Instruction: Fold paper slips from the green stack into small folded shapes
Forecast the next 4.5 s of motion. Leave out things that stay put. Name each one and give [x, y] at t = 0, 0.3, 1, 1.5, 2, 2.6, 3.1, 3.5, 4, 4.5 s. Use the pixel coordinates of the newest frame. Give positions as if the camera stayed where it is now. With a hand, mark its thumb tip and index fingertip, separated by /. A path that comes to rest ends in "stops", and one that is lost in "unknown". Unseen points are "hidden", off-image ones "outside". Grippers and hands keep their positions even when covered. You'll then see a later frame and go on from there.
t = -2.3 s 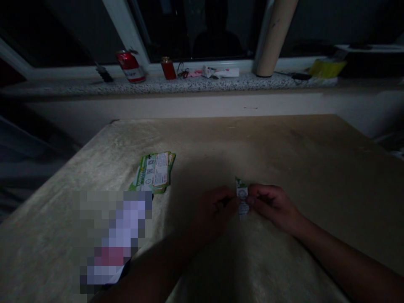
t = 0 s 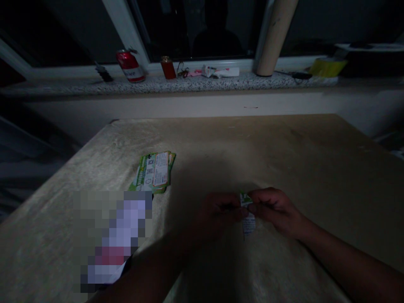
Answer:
small folded green-and-white paper shape: [247, 212] [249, 216] [250, 223] [239, 206] [237, 209] [237, 208] [238, 208] [238, 206] [238, 206] [237, 210]
left hand: [249, 212]/[238, 221] [251, 216]/[241, 223] [253, 218]/[245, 225] [240, 205]/[234, 204] [239, 210]/[236, 207] [235, 206]/[237, 205] [236, 210]/[237, 205] [235, 220]/[238, 202] [234, 225]/[237, 204] [237, 226]/[237, 207]
right hand: [248, 206]/[256, 218] [250, 206]/[260, 221] [251, 211]/[262, 225] [241, 199]/[247, 203] [240, 204]/[244, 207] [239, 208]/[244, 209] [239, 210]/[245, 209] [240, 216]/[241, 207] [241, 218]/[244, 209] [240, 205]/[244, 200]

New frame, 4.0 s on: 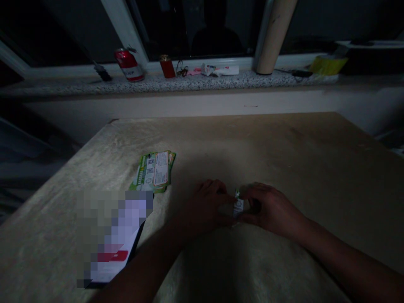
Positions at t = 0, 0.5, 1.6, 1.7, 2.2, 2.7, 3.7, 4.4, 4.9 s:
left hand: [234, 224]/[238, 203] [238, 225]/[237, 206] [237, 223]/[238, 206] [237, 224]/[238, 207] [241, 228]/[237, 206] [243, 234]/[240, 199] [235, 203]/[235, 210] [234, 205]/[235, 209] [238, 207]/[241, 213]
right hand: [241, 216]/[245, 207] [240, 204]/[245, 199] [239, 192]/[246, 196] [241, 197]/[248, 201] [244, 217]/[253, 220] [241, 212]/[244, 205] [243, 202]/[249, 214] [245, 203]/[250, 213] [241, 205]/[256, 214]

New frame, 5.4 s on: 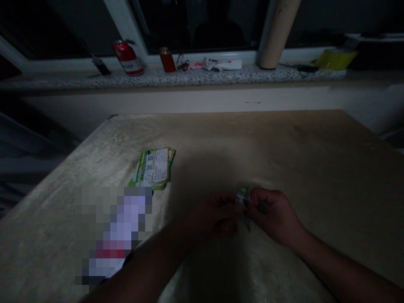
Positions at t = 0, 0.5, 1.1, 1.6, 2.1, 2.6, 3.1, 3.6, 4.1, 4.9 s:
small folded green-and-white paper shape: [243, 202] [241, 201] [240, 201] [240, 199] [237, 196] [235, 194] [221, 161] [218, 159] stops
left hand: [246, 209]/[243, 213] [247, 211]/[242, 213] [242, 210]/[240, 212] [240, 205]/[239, 208] [236, 199]/[236, 195] [233, 195]/[231, 187] [223, 195]/[220, 201] [227, 200]/[222, 207] [230, 214]/[224, 222] [229, 216]/[224, 218]
right hand: [245, 206]/[256, 216] [247, 205]/[255, 215] [246, 206]/[254, 216] [246, 203]/[251, 213] [243, 199]/[251, 211] [243, 196]/[250, 209] [227, 163]/[233, 172] [222, 160]/[229, 169] [194, 169]/[195, 169] [168, 179]/[172, 182]

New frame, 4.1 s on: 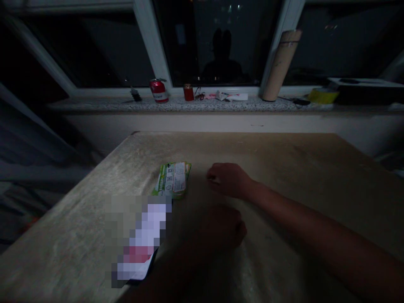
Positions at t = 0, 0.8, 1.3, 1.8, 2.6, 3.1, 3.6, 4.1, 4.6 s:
green-and-white printed paper slip: [172, 179] [173, 179] [173, 180] [248, 182] [249, 205] [251, 201] [251, 206] [253, 209] [256, 210]
right hand: [209, 181]/[210, 181] [185, 190]/[187, 192] [188, 179]/[193, 177] [261, 171]/[264, 163] [259, 199]/[255, 191] [267, 205]/[257, 203] unknown

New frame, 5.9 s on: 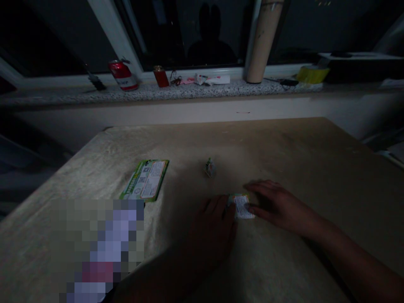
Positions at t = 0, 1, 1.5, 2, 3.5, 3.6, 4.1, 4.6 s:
left hand: [235, 222]/[237, 206] [238, 227]/[237, 206] [239, 227]/[238, 205] [239, 224]/[237, 204] [238, 224]/[239, 205] [238, 224]/[238, 205] [239, 226]/[239, 204] [251, 242]/[238, 209]
right hand: [250, 209]/[243, 190] [250, 209]/[243, 190] [250, 209]/[243, 191] [258, 202]/[244, 193] [256, 202]/[245, 192] [256, 201]/[245, 193] [254, 209]/[238, 201] [256, 215]/[238, 202]

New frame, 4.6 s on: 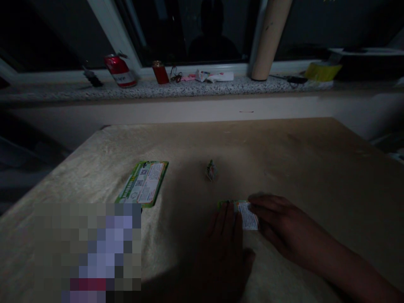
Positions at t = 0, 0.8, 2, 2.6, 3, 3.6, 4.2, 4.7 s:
right hand: [261, 224]/[242, 209] [261, 220]/[243, 206] [262, 213]/[249, 192] stops

